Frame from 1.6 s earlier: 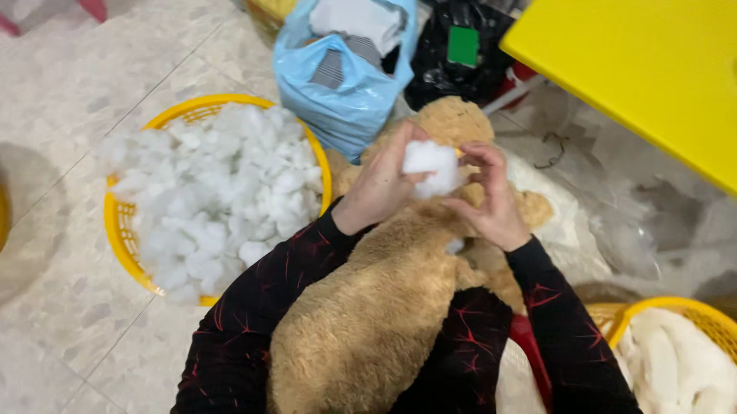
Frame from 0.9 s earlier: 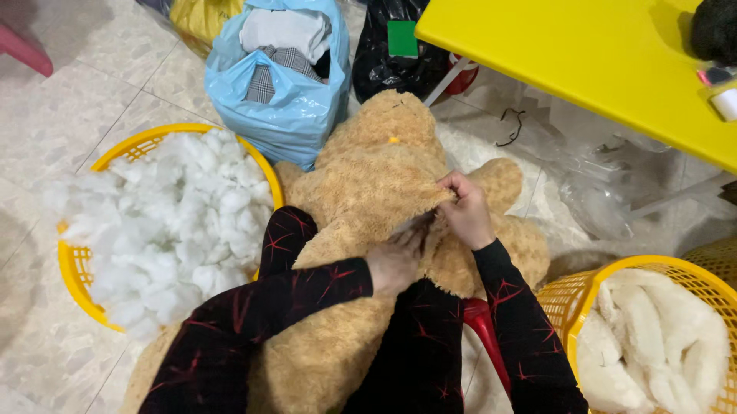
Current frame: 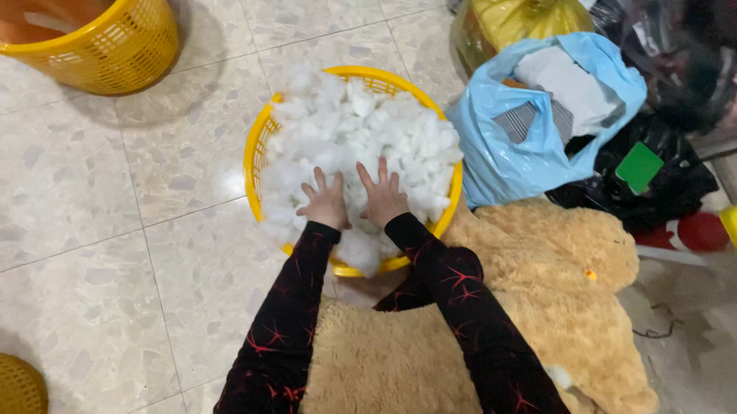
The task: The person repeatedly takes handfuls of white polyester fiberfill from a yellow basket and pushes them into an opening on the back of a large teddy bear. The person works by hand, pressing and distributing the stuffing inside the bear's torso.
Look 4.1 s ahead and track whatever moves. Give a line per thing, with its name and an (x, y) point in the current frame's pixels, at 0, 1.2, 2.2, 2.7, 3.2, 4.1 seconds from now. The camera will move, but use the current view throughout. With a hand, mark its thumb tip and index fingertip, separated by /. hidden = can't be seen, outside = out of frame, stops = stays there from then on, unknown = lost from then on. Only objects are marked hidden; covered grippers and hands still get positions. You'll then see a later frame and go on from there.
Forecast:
large tan teddy bear: (541, 322) (541, 322) (541, 322) (541, 322) (512, 322) (528, 313)
handful of white fiberfill: hidden (394, 152) (420, 174) (586, 299) outside hidden
left hand: (349, 226)/(340, 178) (382, 158)/(382, 150) (404, 169)/(401, 138) (569, 279)/(579, 256) (587, 407)/outside (579, 382)/(597, 387)
right hand: (363, 219)/(360, 164) (437, 144)/(408, 137) (434, 180)/(434, 176) (637, 368)/(681, 312) outside (539, 381)/(542, 367)

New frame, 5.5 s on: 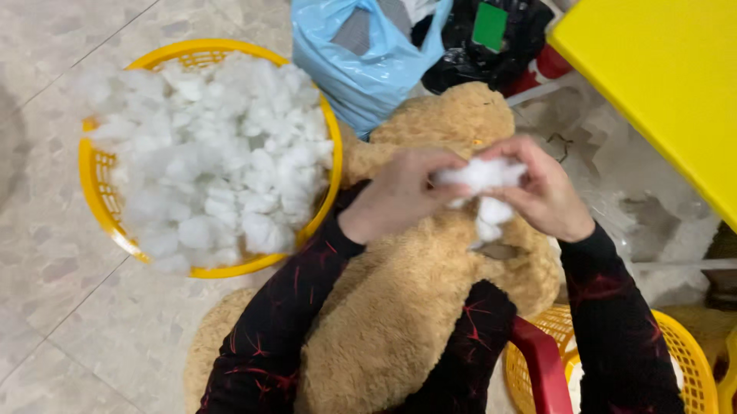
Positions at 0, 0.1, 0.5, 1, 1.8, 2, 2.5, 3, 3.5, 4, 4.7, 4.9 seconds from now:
large tan teddy bear: (438, 236) (438, 236) (461, 225) (452, 227) (470, 248) (459, 245) (452, 228) (452, 228) (452, 228) (453, 234) (464, 239) (460, 241)
handful of white fiberfill: (486, 184) (524, 232) (483, 259) (477, 262) hidden hidden hidden hidden hidden hidden hidden hidden
handful of white fiberfill: hidden hidden hidden hidden hidden hidden hidden (285, 156) (312, 139) (549, 245) hidden hidden
left hand: (461, 195)/(459, 176) (505, 240)/(506, 217) (440, 278)/(437, 266) (449, 310)/(452, 272) (432, 299)/(445, 285) (464, 312)/(484, 287) (294, 170)/(292, 149) (291, 161)/(286, 152) (297, 143)/(304, 131) (458, 285)/(469, 273) (364, 202)/(372, 178) (284, 211)/(280, 196)
right hand: (491, 194)/(492, 163) (529, 229)/(527, 210) (499, 289)/(487, 265) (540, 281)/(540, 265) (520, 388)/(521, 378) (535, 362)/(516, 348) (579, 170)/(543, 154) (335, 176)/(331, 135) (303, 154)/(308, 116) (537, 253)/(559, 223) (492, 301)/(495, 262) (422, 247)/(416, 217)

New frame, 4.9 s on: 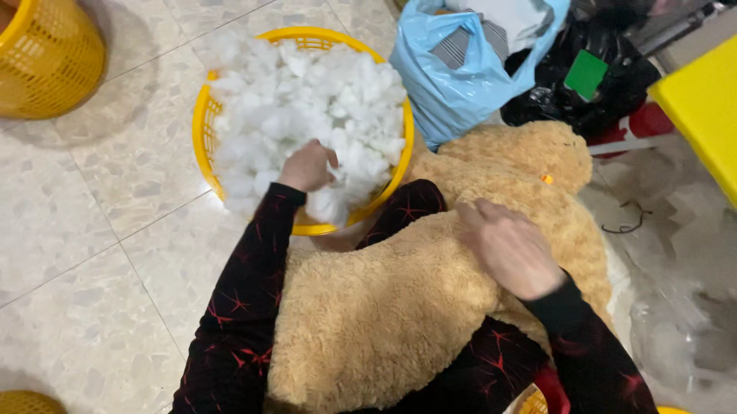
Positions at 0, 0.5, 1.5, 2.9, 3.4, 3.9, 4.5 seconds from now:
large tan teddy bear: (501, 253) (501, 253) (501, 253) (501, 253) (516, 247) (506, 235) (505, 237)
handful of white fiberfill: hidden hidden (295, 141) (558, 271) (543, 294) (536, 285) (538, 292)
left hand: (335, 180)/(335, 165) (294, 145)/(288, 130) (294, 164)/(303, 148) (538, 241)/(553, 230) (517, 297)/(526, 296) (492, 282)/(483, 281) (492, 304)/(487, 292)
right hand: (468, 237)/(468, 208) (358, 180)/(360, 138) (365, 186)/(369, 147) (592, 330)/(596, 333) (517, 328)/(522, 309) (554, 302)/(560, 294) (600, 367)/(608, 344)

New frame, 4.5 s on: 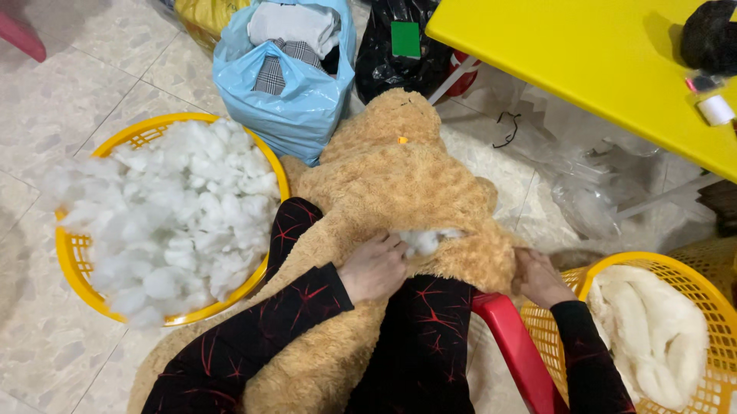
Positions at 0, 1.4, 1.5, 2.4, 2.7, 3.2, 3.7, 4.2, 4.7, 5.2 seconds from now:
large tan teddy bear: (391, 209) (383, 221) (375, 220) (375, 220) (375, 220) (383, 219) (391, 216) (376, 209) (380, 220) (380, 220)
handful of white fiberfill: hidden hidden hidden hidden (213, 188) (473, 200) hidden hidden hidden hidden
left hand: (393, 273)/(387, 264) (388, 294)/(390, 262) (368, 262)/(380, 238) (191, 235)/(187, 227) (212, 198)/(202, 185) (386, 239)/(385, 228) (384, 231)/(377, 226) (336, 227)/(338, 210) (228, 203)/(219, 202) (166, 208)/(173, 208)
right hand: (520, 273)/(516, 251) (404, 182)/(402, 167) (395, 183)/(395, 163) (248, 218)/(242, 195) (224, 211)/(214, 175) (485, 205)/(475, 186) (390, 274)/(395, 242) (391, 277)/(391, 250) (242, 224)/(241, 201) (243, 217)/(239, 193)

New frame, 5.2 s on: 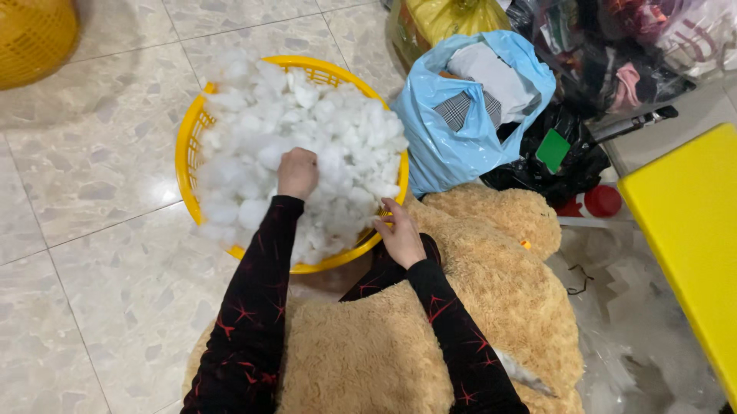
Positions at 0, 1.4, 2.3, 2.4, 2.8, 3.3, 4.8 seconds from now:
large tan teddy bear: (489, 305) (489, 305) (492, 316) (496, 313) (473, 304) (496, 320) (488, 303)
handful of white fiberfill: hidden (563, 386) (505, 358) (514, 363) (474, 340) hidden hidden
left hand: (309, 163)/(313, 167) outside/(580, 398) (495, 349)/(501, 342) (485, 368)/(489, 353) (432, 352)/(439, 333) (464, 363)/(498, 302) (451, 369)/(461, 289)
right hand: (375, 224)/(384, 199) (557, 393)/(560, 371) (511, 379)/(513, 360) (497, 391)/(508, 371) (484, 383)/(499, 358) outside/(586, 390) (498, 325)/(511, 271)

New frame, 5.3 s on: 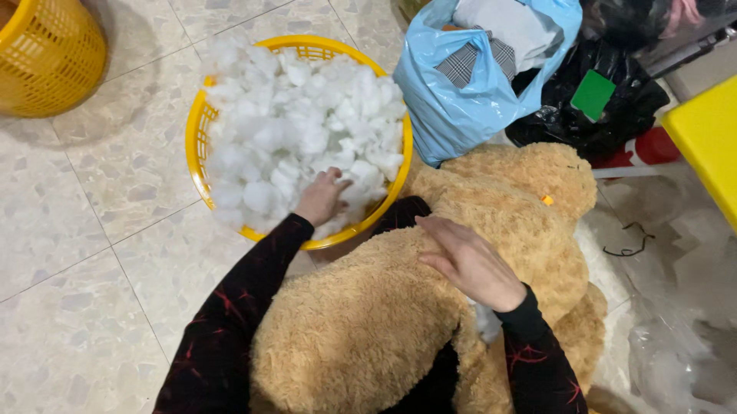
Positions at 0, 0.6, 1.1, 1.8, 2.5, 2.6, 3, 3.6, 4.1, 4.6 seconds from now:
large tan teddy bear: (484, 259) (484, 259) (484, 259) (484, 259) (491, 271) (498, 272) (493, 269) (490, 268) (498, 276) (494, 269)
handful of white fiberfill: hidden (324, 147) (325, 136) (391, 121) (522, 307) (502, 308) (466, 295) (483, 313) (488, 312) hidden
left hand: (344, 208)/(349, 184) (316, 143)/(311, 132) (317, 129)/(319, 131) (310, 161)/(309, 145) (448, 329)/(468, 290) (434, 330)/(461, 282) (430, 322)/(479, 277) (426, 323)/(471, 279) (422, 326)/(470, 285) (426, 324)/(471, 270)
right hand: (423, 258)/(423, 216) (464, 236)/(462, 215) (330, 174)/(343, 98) (389, 138)/(388, 121) (528, 315)/(527, 306) (505, 313)/(508, 306) (474, 331)/(474, 298) (453, 351)/(492, 351) (491, 355)/(491, 329) (517, 309)/(543, 251)

